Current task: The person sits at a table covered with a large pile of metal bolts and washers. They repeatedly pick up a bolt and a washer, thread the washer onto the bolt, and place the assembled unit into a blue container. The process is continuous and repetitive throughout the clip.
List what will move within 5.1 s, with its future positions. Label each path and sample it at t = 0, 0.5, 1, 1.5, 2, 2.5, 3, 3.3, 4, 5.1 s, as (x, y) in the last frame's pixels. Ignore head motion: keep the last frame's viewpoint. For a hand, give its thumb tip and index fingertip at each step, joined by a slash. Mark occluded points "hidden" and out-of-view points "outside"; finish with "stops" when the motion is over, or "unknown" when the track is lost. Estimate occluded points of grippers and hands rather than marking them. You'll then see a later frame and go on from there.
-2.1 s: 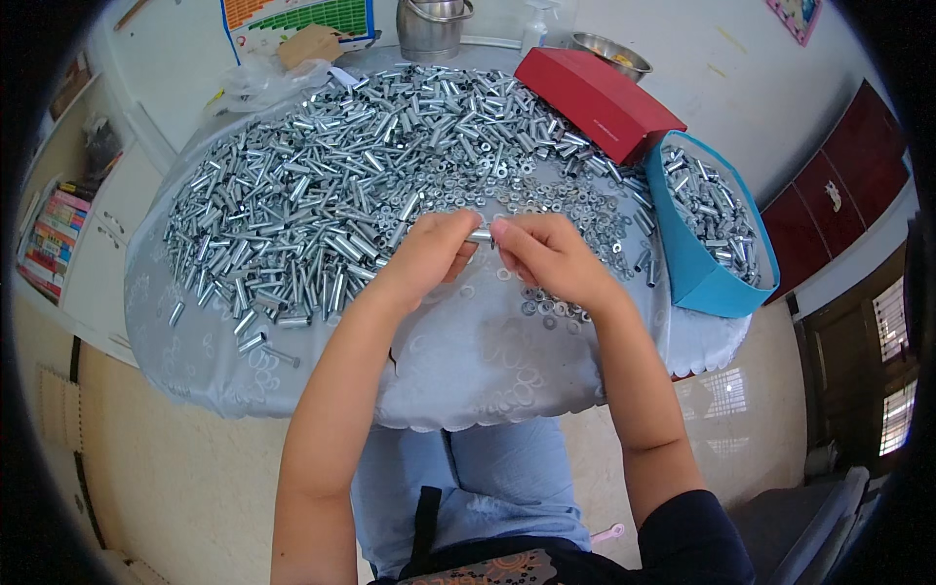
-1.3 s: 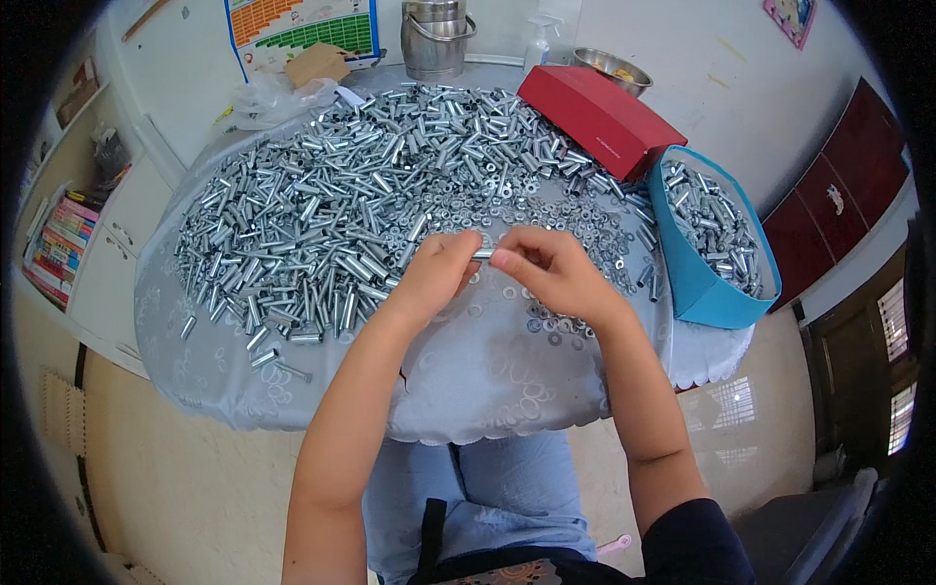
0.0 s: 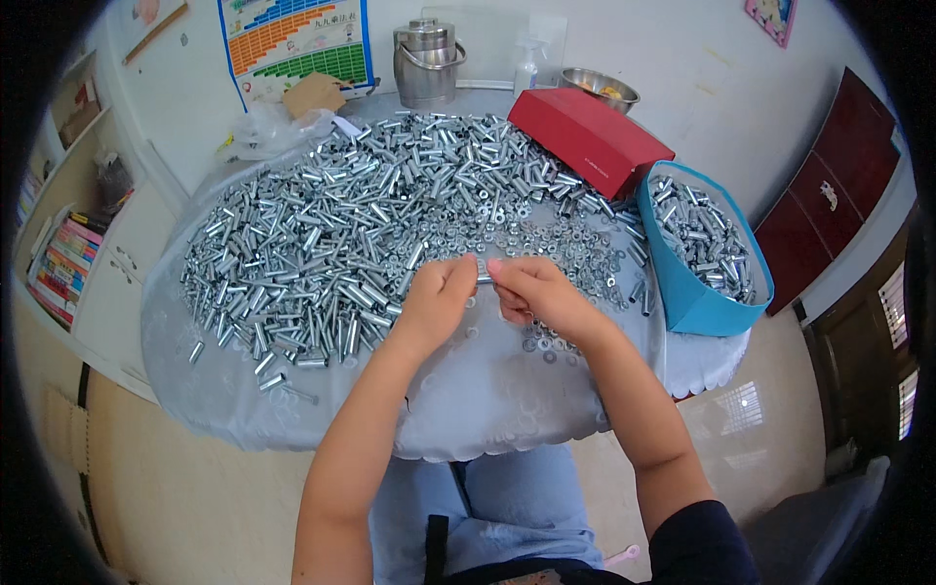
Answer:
assembled silver sleeve bolt: (484, 275) (508, 236) hidden hidden hidden hidden hidden hidden hidden hidden
silver metal sleeve: (646, 300) (646, 300) (646, 300) (646, 300) (629, 293) (630, 284) (566, 247) (485, 239) (488, 246) (471, 270)
silver threaded bolt: hidden hidden hidden hidden hidden hidden hidden (377, 265) (391, 239) (459, 277)
left hand: (468, 257)/(465, 296) (448, 246)/(453, 266) (445, 239)/(454, 269) (439, 230)/(439, 262) (451, 232)/(450, 259) (458, 237)/(452, 263) (374, 277)/(378, 254) (365, 274)/(372, 261) (393, 248)/(388, 237) (454, 234)/(470, 269)
right hand: (492, 260)/(518, 297) (529, 225)/(541, 264) (643, 181)/(615, 197) (645, 271)/(645, 267) (631, 298)/(634, 292) (635, 287)/(633, 282) (569, 254)/(567, 233) (498, 236)/(487, 232) (495, 247)/(482, 233) (474, 275)/(470, 260)

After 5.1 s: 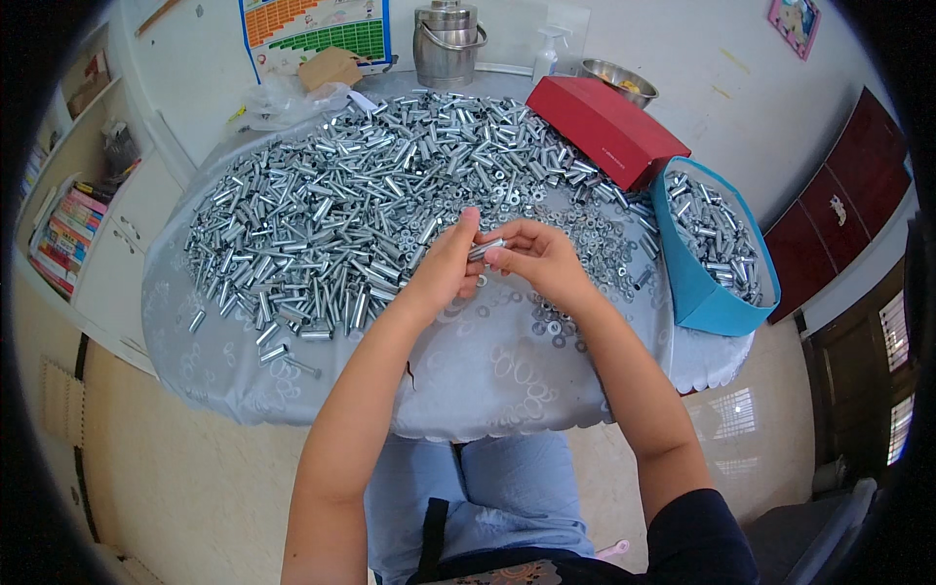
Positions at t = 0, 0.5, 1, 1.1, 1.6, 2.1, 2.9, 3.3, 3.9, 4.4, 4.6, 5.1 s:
silver metal sleeve: (487, 249) (483, 238) (448, 237) (452, 237) hidden hidden hidden hidden hidden (472, 251) stops
silver threaded bolt: (474, 254) (490, 231) (453, 232) (456, 233) hidden hidden hidden hidden hidden (479, 248) stops
flat metal washer: (483, 310) (483, 310) (483, 311) (483, 312) (479, 315) (481, 316) (481, 316) (479, 317) (476, 320) (494, 241) stops
left hand: (472, 211)/(485, 247) (483, 221)/(485, 246) (456, 214)/(464, 236) (459, 216)/(465, 239) (465, 218)/(467, 243) (465, 216)/(467, 242) (466, 216)/(468, 242) (467, 215)/(469, 242) (469, 219)/(474, 242) (480, 236)/(479, 258) (479, 234)/(480, 262) (477, 225)/(474, 257)
right hand: (490, 254)/(485, 239) (501, 238)/(494, 220) (493, 319)/(489, 305) (492, 319)/(489, 303) (484, 324)/(488, 307) (484, 324)/(488, 309) (488, 325)/(490, 311) (482, 328)/(489, 312) (483, 330)/(488, 314) (502, 242)/(499, 231) (502, 240)/(496, 231) (499, 245)/(491, 234)

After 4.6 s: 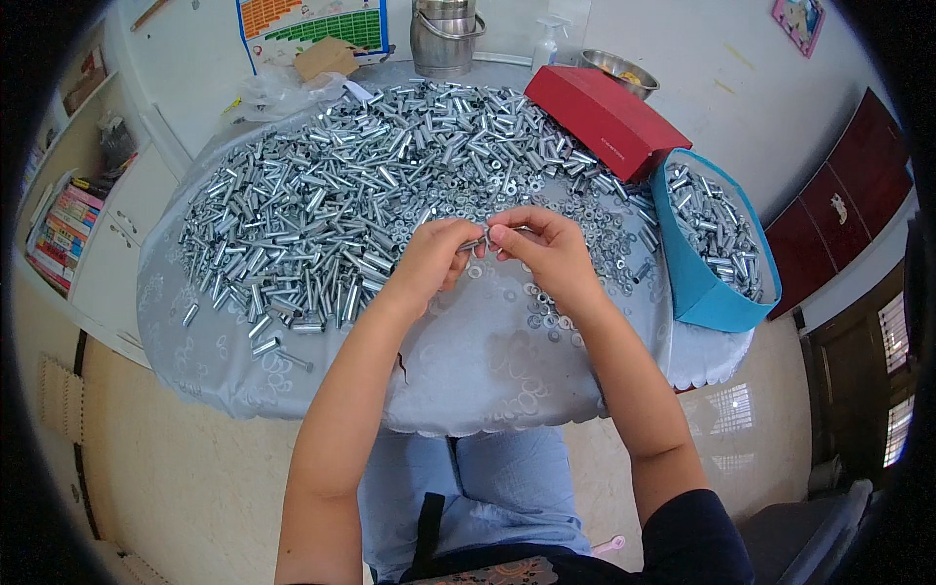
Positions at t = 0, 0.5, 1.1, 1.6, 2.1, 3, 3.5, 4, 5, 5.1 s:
silver metal sleeve: (468, 244) (462, 239) (458, 237) (455, 235) (450, 234) hidden hidden hidden (464, 247) (464, 246)
silver threaded bolt: (475, 241) (469, 238) (465, 234) (462, 231) (458, 231) (434, 216) hidden hidden (471, 246) (471, 245)
small metal lock washer: hidden hidden hidden hidden hidden (438, 293) (442, 288) (458, 292) (489, 231) (488, 229)
left hand: (473, 225)/(474, 254) (471, 216)/(468, 249) (483, 218)/(478, 242) (468, 214)/(472, 234) (461, 213)/(462, 235) (439, 196)/(447, 217) (443, 196)/(452, 216) (444, 195)/(453, 217) (480, 221)/(482, 250) (480, 221)/(483, 250)
right hand: (497, 231)/(491, 222) (493, 237)/(485, 225) (490, 242)/(489, 224) (538, 292)/(528, 277) (554, 286)/(539, 274) (462, 306)/(448, 293) (461, 301)/(454, 290) (472, 302)/(468, 288) (494, 231)/(494, 230) (492, 233)/(493, 230)

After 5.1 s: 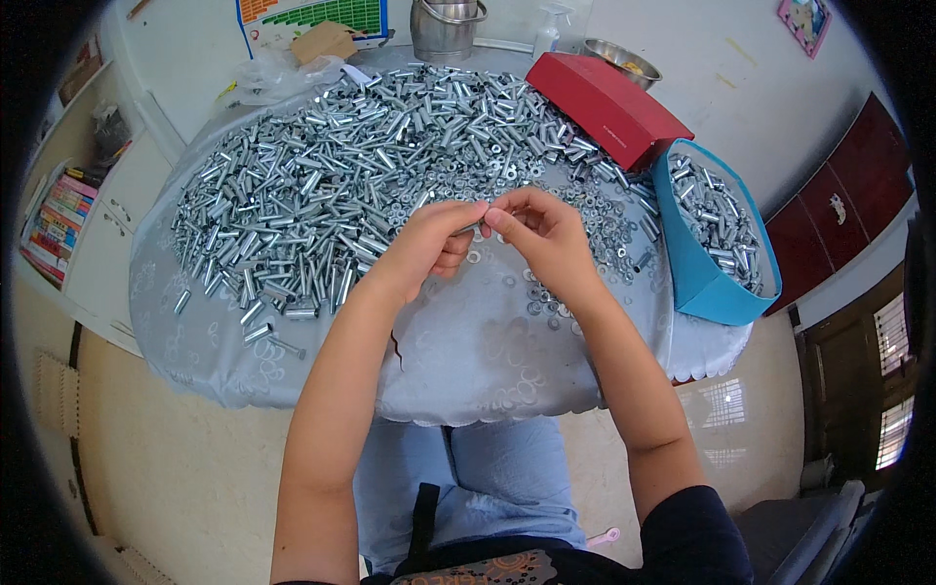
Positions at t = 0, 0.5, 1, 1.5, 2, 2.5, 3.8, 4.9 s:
silver metal sleeve: (462, 230) (458, 225) (425, 200) (425, 197) (427, 196) (431, 198) (478, 232) (473, 229)
silver threaded bolt: (469, 228) (466, 222) (431, 194) (430, 191) (433, 191) (437, 194) (487, 229) (482, 225)
small hex nut: hidden hidden hidden hidden (417, 287) (430, 298) (493, 223) (488, 221)
left hand: (479, 204)/(481, 234) (475, 199)/(459, 226) (433, 176)/(444, 195) (432, 174)/(446, 192) (432, 173)/(446, 191) (437, 176)/(449, 195) (483, 210)/(487, 239) (478, 205)/(471, 234)
right hand: (491, 217)/(492, 213) (487, 224)/(488, 210) (456, 291)/(443, 273) (443, 303)/(437, 287) (441, 308)/(426, 287) (445, 305)/(435, 289) (497, 220)/(496, 222) (487, 237)/(491, 226)

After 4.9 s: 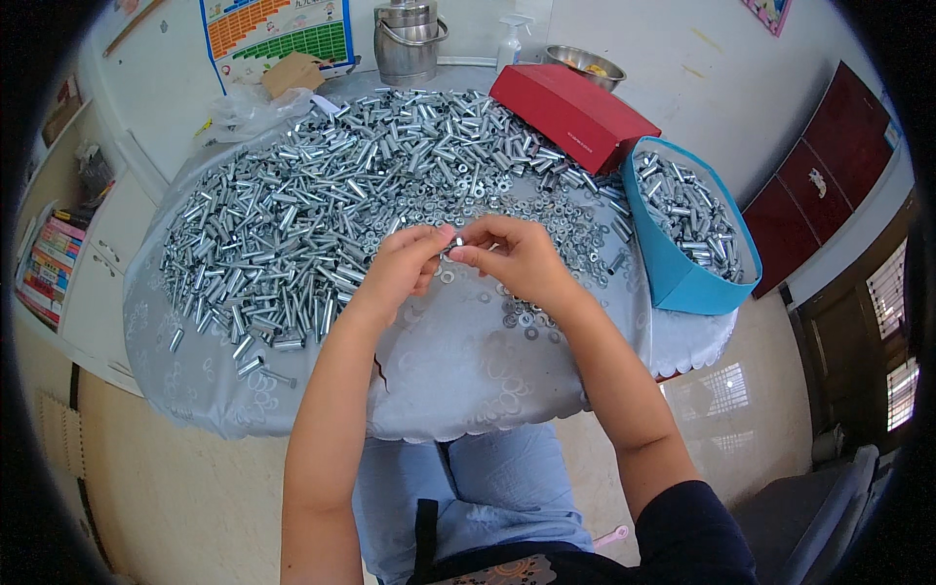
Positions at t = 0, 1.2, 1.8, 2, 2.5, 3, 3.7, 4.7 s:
right hand: (458, 257)/(461, 245) (459, 268)/(470, 269) (458, 262)/(466, 270) (454, 263)/(465, 276) (454, 258)/(460, 258) (457, 270)/(468, 278) (456, 281)/(471, 290) (455, 264)/(467, 267)

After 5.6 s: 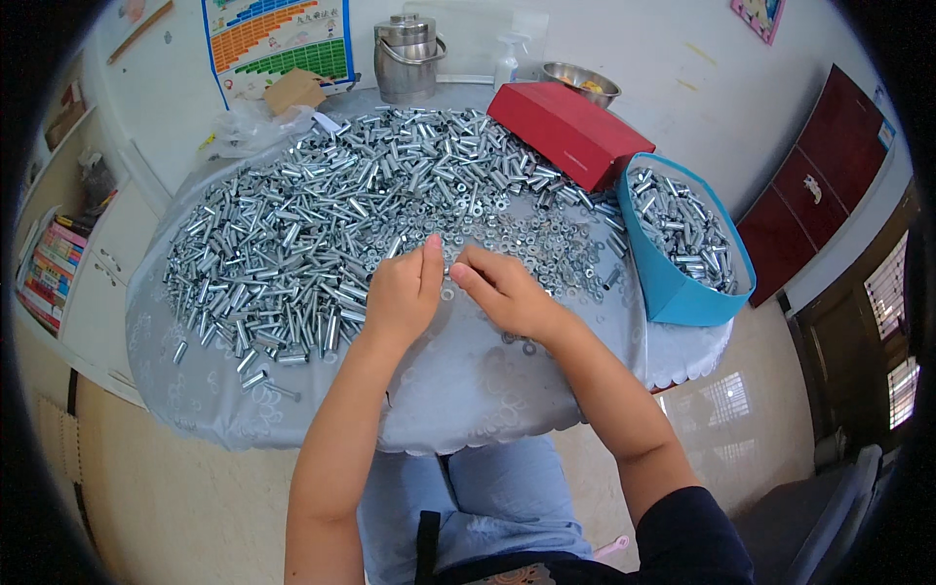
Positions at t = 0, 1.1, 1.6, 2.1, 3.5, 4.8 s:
silver threaded bolt: (446, 271) (661, 170) hidden hidden hidden hidden
silver metal sleeve: (613, 278) (613, 278) (613, 278) (608, 277) (461, 268) (438, 295)
silver threaded bolt: hidden hidden hidden hidden (392, 285) (408, 303)
left hand: (437, 244)/(432, 274) (420, 230)/(414, 247) (419, 231)/(414, 255) (405, 223)/(405, 231) (394, 292)/(386, 279) (421, 314)/(424, 294)
right hand: (455, 270)/(463, 286) (667, 182)/(648, 183) (642, 197)/(624, 198) (617, 293)/(613, 280) (466, 282)/(460, 265) (437, 309)/(434, 287)

